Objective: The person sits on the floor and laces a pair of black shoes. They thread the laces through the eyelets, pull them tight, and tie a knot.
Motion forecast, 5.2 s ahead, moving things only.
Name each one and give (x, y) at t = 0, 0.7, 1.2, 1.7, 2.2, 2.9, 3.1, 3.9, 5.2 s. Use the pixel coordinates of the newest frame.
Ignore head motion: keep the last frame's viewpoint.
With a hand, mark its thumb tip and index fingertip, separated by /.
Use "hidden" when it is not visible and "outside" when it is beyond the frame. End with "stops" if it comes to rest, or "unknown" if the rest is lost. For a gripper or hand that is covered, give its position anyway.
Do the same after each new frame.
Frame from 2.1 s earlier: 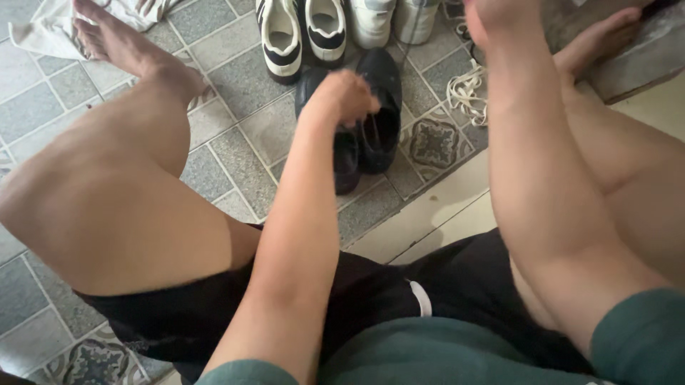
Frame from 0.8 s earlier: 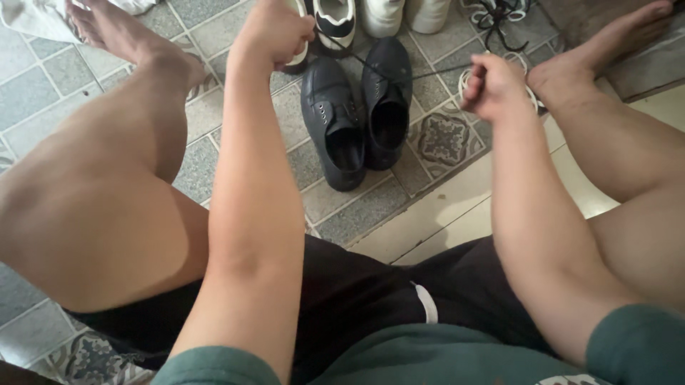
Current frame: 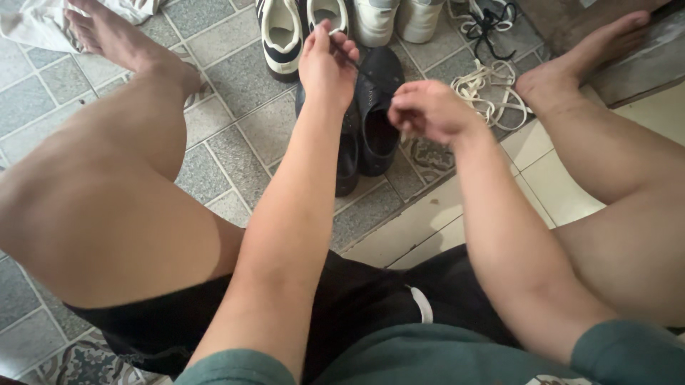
black shoelace: (377, 86) (408, 112) (410, 115) (447, 132) (450, 130) (452, 129) (450, 130) (435, 110) (405, 156)
left hand: (316, 25)/(328, 20) (372, 48)/(378, 60) (360, 77)/(359, 80) (354, 94)/(353, 95) (360, 89)/(359, 89) (365, 87)/(362, 94) (366, 88)/(362, 96) (369, 108)/(360, 102) (364, 117)/(365, 91)
right hand: (397, 94)/(398, 101) (382, 55)/(383, 52) (387, 78)/(387, 78) (371, 112)/(376, 102) (374, 110)/(379, 99) (372, 107)/(376, 100) (373, 107)/(377, 103) (548, 63)/(545, 65) (391, 116)/(392, 117)

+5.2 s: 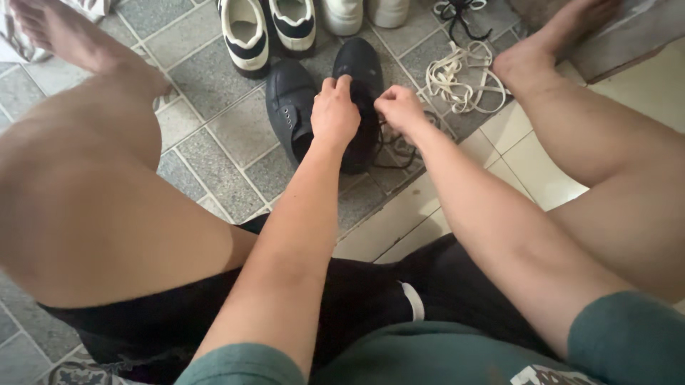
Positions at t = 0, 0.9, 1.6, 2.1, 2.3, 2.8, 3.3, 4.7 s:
black shoelace: (394, 144) (417, 80) (419, 84) (401, 127) (400, 132) (399, 133) (406, 137) (406, 162)
left hand: (349, 107)/(348, 80) (374, 114)/(369, 108) (376, 110)/(375, 108) (367, 110)/(365, 101) (370, 109)/(367, 97) (368, 109)/(369, 99) (370, 106)/(368, 101) (370, 149)/(366, 142)
right hand: (377, 105)/(378, 106) (473, 74)/(478, 81) (526, 33)/(524, 66) (404, 87)/(399, 78) (396, 91)/(393, 85) (393, 94)/(389, 89) (387, 94)/(384, 88) (368, 125)/(373, 137)

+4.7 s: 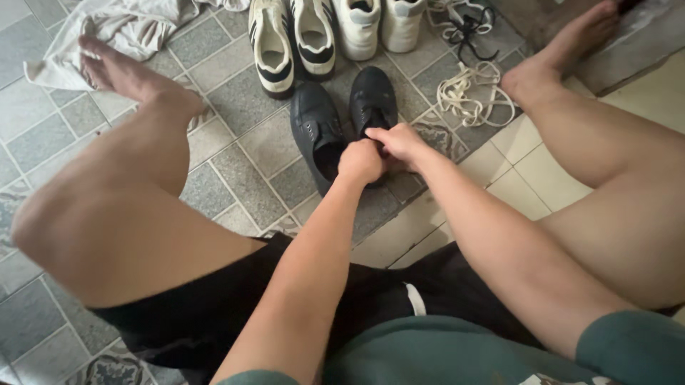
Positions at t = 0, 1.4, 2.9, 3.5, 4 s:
black shoelace: (412, 160) (412, 160) (397, 109) (398, 150) (356, 136)
left hand: (379, 158)/(374, 152) (358, 131)/(368, 108) (379, 123)/(380, 115) (387, 127)/(387, 125) (366, 95)/(375, 91)
right hand: (377, 136)/(382, 147) (383, 134)/(398, 129) (420, 96)/(419, 102) (396, 95)/(394, 94) (351, 151)/(349, 147)

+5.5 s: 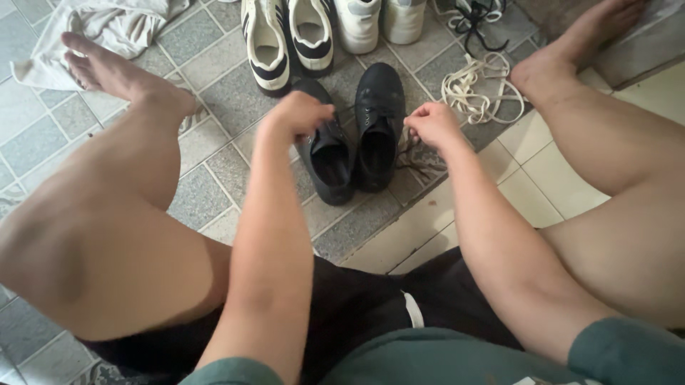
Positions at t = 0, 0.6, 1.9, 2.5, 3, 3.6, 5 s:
black shoelace: (401, 144) (409, 156) (353, 82) (371, 101) (378, 112) stops
left hand: (331, 110)/(322, 124) (373, 115)/(366, 127) (265, 23)/(284, 26) (359, 85)/(356, 82) (372, 103)/(369, 108) (373, 105)/(371, 110) (364, 106)/(359, 109)
right hand: (406, 121)/(410, 122) (374, 124)/(373, 110) (397, 126)/(402, 120) (414, 123)/(420, 117) (378, 110)/(377, 107) (382, 113)/(380, 112) (374, 130)/(378, 122)

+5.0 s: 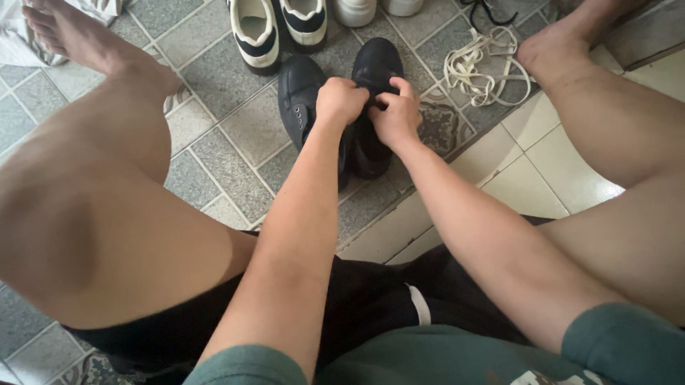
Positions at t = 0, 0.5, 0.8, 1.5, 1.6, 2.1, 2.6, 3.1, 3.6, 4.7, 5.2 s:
black shoelace: (372, 94) (413, 75) (424, 93) (416, 149) (411, 149) (413, 108) (419, 81) (449, 76) (453, 66) (398, 93) (394, 135)
left hand: (361, 88)/(355, 91) (355, 88)/(346, 97) (370, 125)/(350, 85) (392, 115)/(391, 108) (390, 120)/(383, 112) (371, 104)/(372, 107) (377, 101)/(378, 105) (376, 104)/(378, 108) (381, 108)/(383, 113) (385, 105)/(381, 105) (371, 85)/(358, 88)
right hand: (371, 113)/(375, 105) (487, 23)/(473, 27) (496, 14)/(495, 24) (402, 109)/(402, 93) (401, 116)/(405, 108) (428, 118)/(430, 119) (448, 77)/(443, 87) (528, 56)/(534, 67) (571, 23)/(580, 38) (397, 92)/(398, 91) (383, 123)/(394, 99)

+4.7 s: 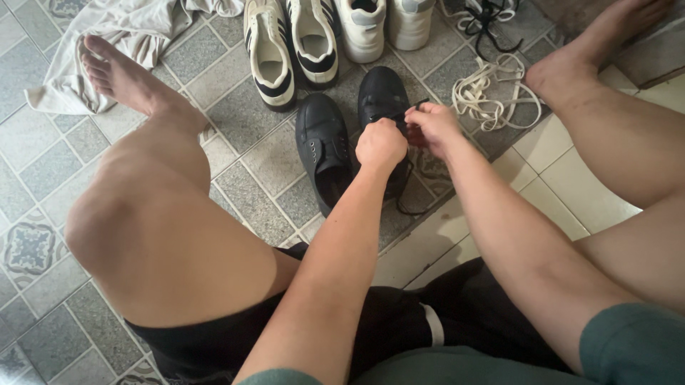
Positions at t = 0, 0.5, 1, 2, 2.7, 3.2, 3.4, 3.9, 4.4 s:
black shoelace: (409, 118) (405, 159) (392, 162) (417, 143) (409, 138) (395, 129) (391, 131) (374, 129) (376, 122)
left hand: (396, 131)/(392, 130) (382, 112)/(370, 115) (333, 96)/(322, 119) (412, 141)/(407, 160) (404, 131)/(400, 132) (396, 137)/(388, 142) (390, 145)/(384, 152) (405, 164)/(402, 163) (391, 138)/(382, 142)
right hand: (407, 117)/(408, 115) (394, 146)/(405, 123) (398, 146)/(411, 137) (414, 119)/(412, 130) (401, 114)/(392, 129) (392, 128)/(392, 106) (394, 129)/(390, 109) (384, 146)/(402, 121) (386, 149)/(392, 124)

